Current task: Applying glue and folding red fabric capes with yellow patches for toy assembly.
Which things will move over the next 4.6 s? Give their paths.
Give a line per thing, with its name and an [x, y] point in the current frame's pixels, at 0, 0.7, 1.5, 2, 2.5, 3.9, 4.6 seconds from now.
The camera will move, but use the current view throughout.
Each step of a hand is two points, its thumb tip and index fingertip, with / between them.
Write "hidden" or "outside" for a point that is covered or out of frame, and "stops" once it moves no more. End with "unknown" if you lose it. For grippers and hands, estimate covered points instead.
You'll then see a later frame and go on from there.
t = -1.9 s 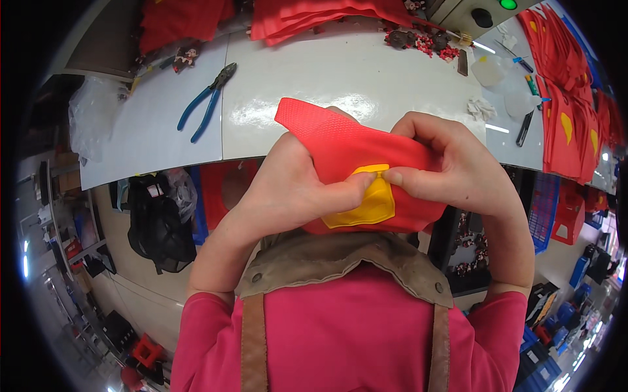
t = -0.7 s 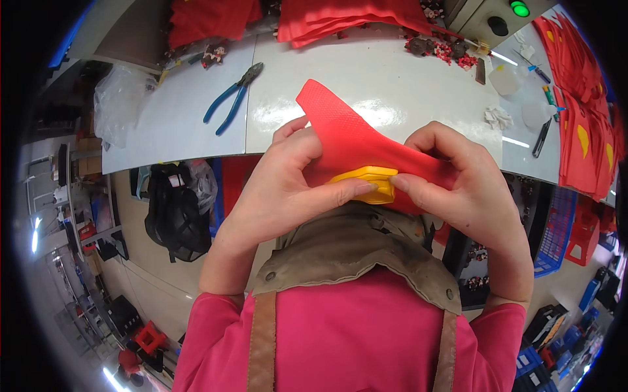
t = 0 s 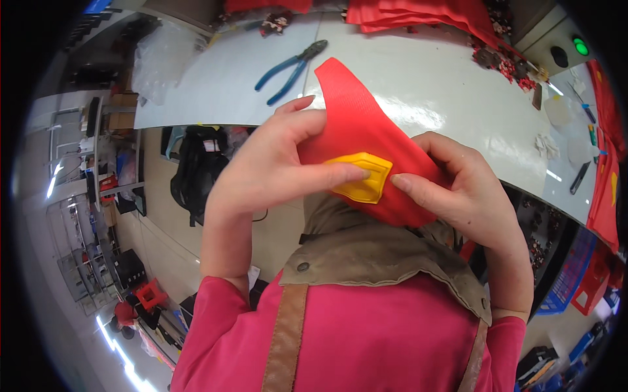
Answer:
red fabric cape with yellow patch: [368, 152] [358, 143] [375, 110] [380, 130] [380, 133] [381, 143] [319, 136]
left hand: [349, 180]/[350, 139] [324, 128]/[339, 91] [369, 129]/[360, 95] [369, 149]/[357, 122] [370, 154]/[359, 126] [370, 159]/[368, 129] [263, 141]/[233, 112]
right hand: [399, 184]/[397, 163] [374, 170]/[355, 136] [393, 135]/[393, 115] [396, 149]/[392, 134] [399, 151]/[393, 138] [397, 165]/[394, 150] [341, 153]/[332, 129]

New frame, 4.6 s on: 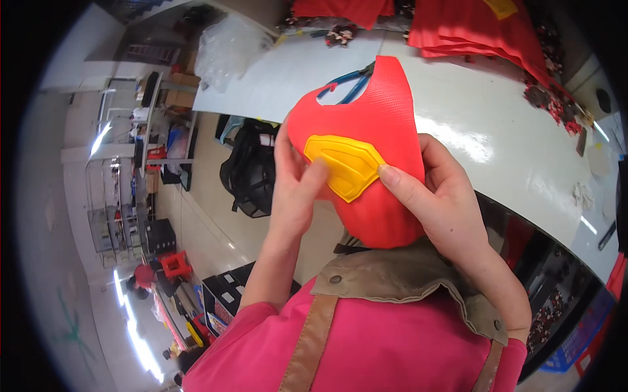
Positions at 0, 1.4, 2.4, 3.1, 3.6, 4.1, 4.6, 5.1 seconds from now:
red fabric cape with yellow patch: [371, 152] [366, 163] [407, 170] [426, 211] [437, 214] [440, 216] [460, 210] [464, 234]
right hand: [387, 172]/[383, 148] [394, 157]/[366, 147] [434, 165]/[429, 168] [438, 194]/[435, 200] [444, 195]/[435, 196] [448, 194]/[439, 188] [481, 222]/[480, 192] [480, 247]/[483, 210]

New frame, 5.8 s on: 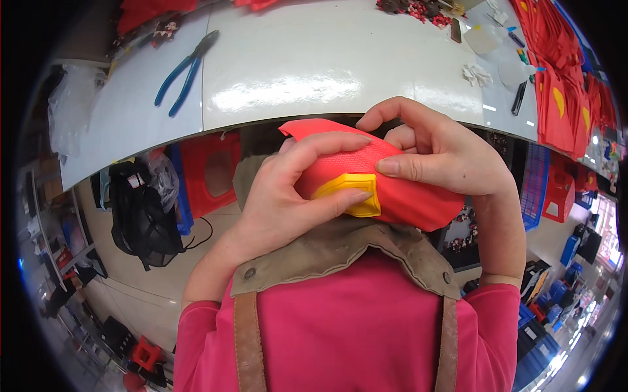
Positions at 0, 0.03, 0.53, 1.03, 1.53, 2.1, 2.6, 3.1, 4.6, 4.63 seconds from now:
red fabric cape with yellow patch: [369, 172] [370, 173] [378, 170] [385, 178] [396, 161] [390, 166] [393, 170] stops
plain white glue bottle with blue tip: [513, 73] [513, 73] [513, 73] [513, 73] [523, 72] [488, 155] [462, 156] [459, 157] stops
left hand: [356, 197]/[355, 146] [357, 196]/[356, 146] [360, 193]/[363, 148] [353, 187]/[355, 148] [378, 174]/[378, 137] [371, 180]/[374, 141] [377, 178]/[377, 141] [374, 184]/[376, 142] stops
right hand: [383, 167]/[365, 128] [384, 166]/[366, 128] [393, 166]/[378, 130] [524, 131]/[526, 123] [519, 73]/[524, 79] [475, 194]/[487, 150] [450, 187]/[460, 148] stops

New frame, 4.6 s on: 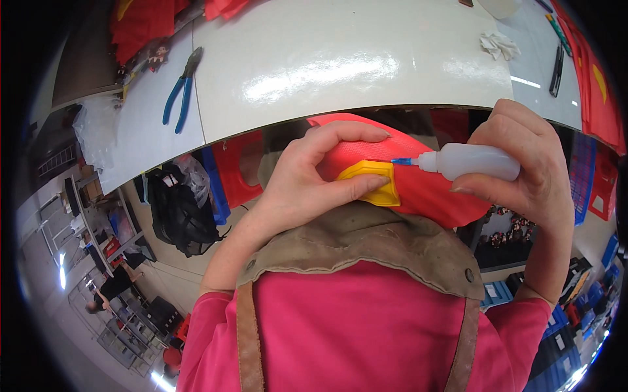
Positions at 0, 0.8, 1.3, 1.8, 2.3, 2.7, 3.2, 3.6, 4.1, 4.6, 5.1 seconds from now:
red fabric cape with yellow patch: [394, 174] [395, 175] [400, 165] [387, 124] [451, 142] [453, 170] [433, 158] [431, 160] [432, 162] [424, 166] [414, 174]
plain white glue bottle with blue tip: [473, 163] [485, 169] [494, 156] [535, 54] [539, 39] stops
left hand: [374, 187]/[375, 138] [373, 189]/[375, 141] [378, 179]/[379, 131] [343, 145]/[314, 72] [403, 133]/[386, 47] [416, 170]/[418, 93] [420, 177]/[421, 109] [419, 176]/[423, 109] [416, 174]/[427, 113] [413, 178]/[428, 125] [405, 197]/[429, 143]
right hand: [458, 197]/[478, 149] [467, 202]/[490, 157] [482, 188]/[501, 143] [525, 64]/[535, 54] [525, 47]/[539, 48] [563, 141]/[570, 101] [457, 181]/[471, 145] [453, 182]/[464, 157] [451, 183]/[464, 155] [444, 190]/[456, 164] [437, 199]/[447, 171]

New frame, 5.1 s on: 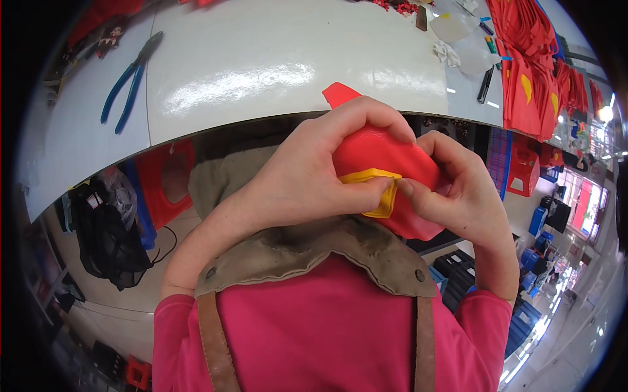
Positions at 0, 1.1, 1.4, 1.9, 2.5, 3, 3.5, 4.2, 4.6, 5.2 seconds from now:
red fabric cape with yellow patch: [383, 167] [386, 171] [378, 170] [392, 173] [370, 142] [355, 135] [339, 147] [341, 140] [338, 144] [334, 146]
glue bottle with yellow label: [450, 26] [450, 26] [450, 26] [450, 26] [450, 26] [450, 26] [468, 36] [444, 150] [434, 148] [434, 151]
left hand: [377, 186]/[401, 141] [377, 191]/[394, 149] [351, 177]/[368, 134] [366, 174]/[379, 137] [321, 147]/[315, 93] [321, 144]/[317, 94] [320, 162]/[325, 116] [328, 156]/[336, 111] [327, 161]/[330, 112] [324, 167]/[324, 112]
right hand: [404, 186]/[406, 163] [405, 195]/[409, 164] [395, 191]/[393, 162] [427, 170]/[430, 145] [470, 52]/[481, 57] [491, 50]/[508, 50] [460, 40]/[463, 39] [427, 188]/[438, 137] [415, 180]/[430, 133] [413, 179]/[430, 136]

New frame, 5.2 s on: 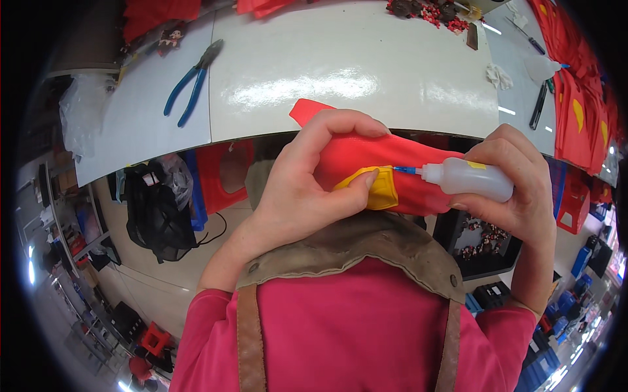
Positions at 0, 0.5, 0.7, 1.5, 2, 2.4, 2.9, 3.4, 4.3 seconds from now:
red fabric cape with yellow patch: [378, 165] [386, 163] [392, 164] [392, 144] [395, 154] [404, 162] [389, 165] stops
glue bottle with yellow label: [471, 179] [514, 172] [564, 149] [511, 42] stops
slim black hand tool: [539, 105] [539, 105] [539, 105] [544, 101] [548, 97] [552, 92] stops
left hand: [368, 183]/[371, 132] [367, 178]/[367, 128] [365, 177]/[364, 125] [336, 151]/[324, 95] [346, 163]/[335, 109] [384, 174]/[395, 128] unknown
right hand: [451, 204]/[472, 162] [486, 209]/[502, 156] [562, 155]/[560, 123] [533, 99]/[546, 96] [547, 91]/[548, 84] [463, 171]/[473, 108] [414, 179]/[418, 159] stops

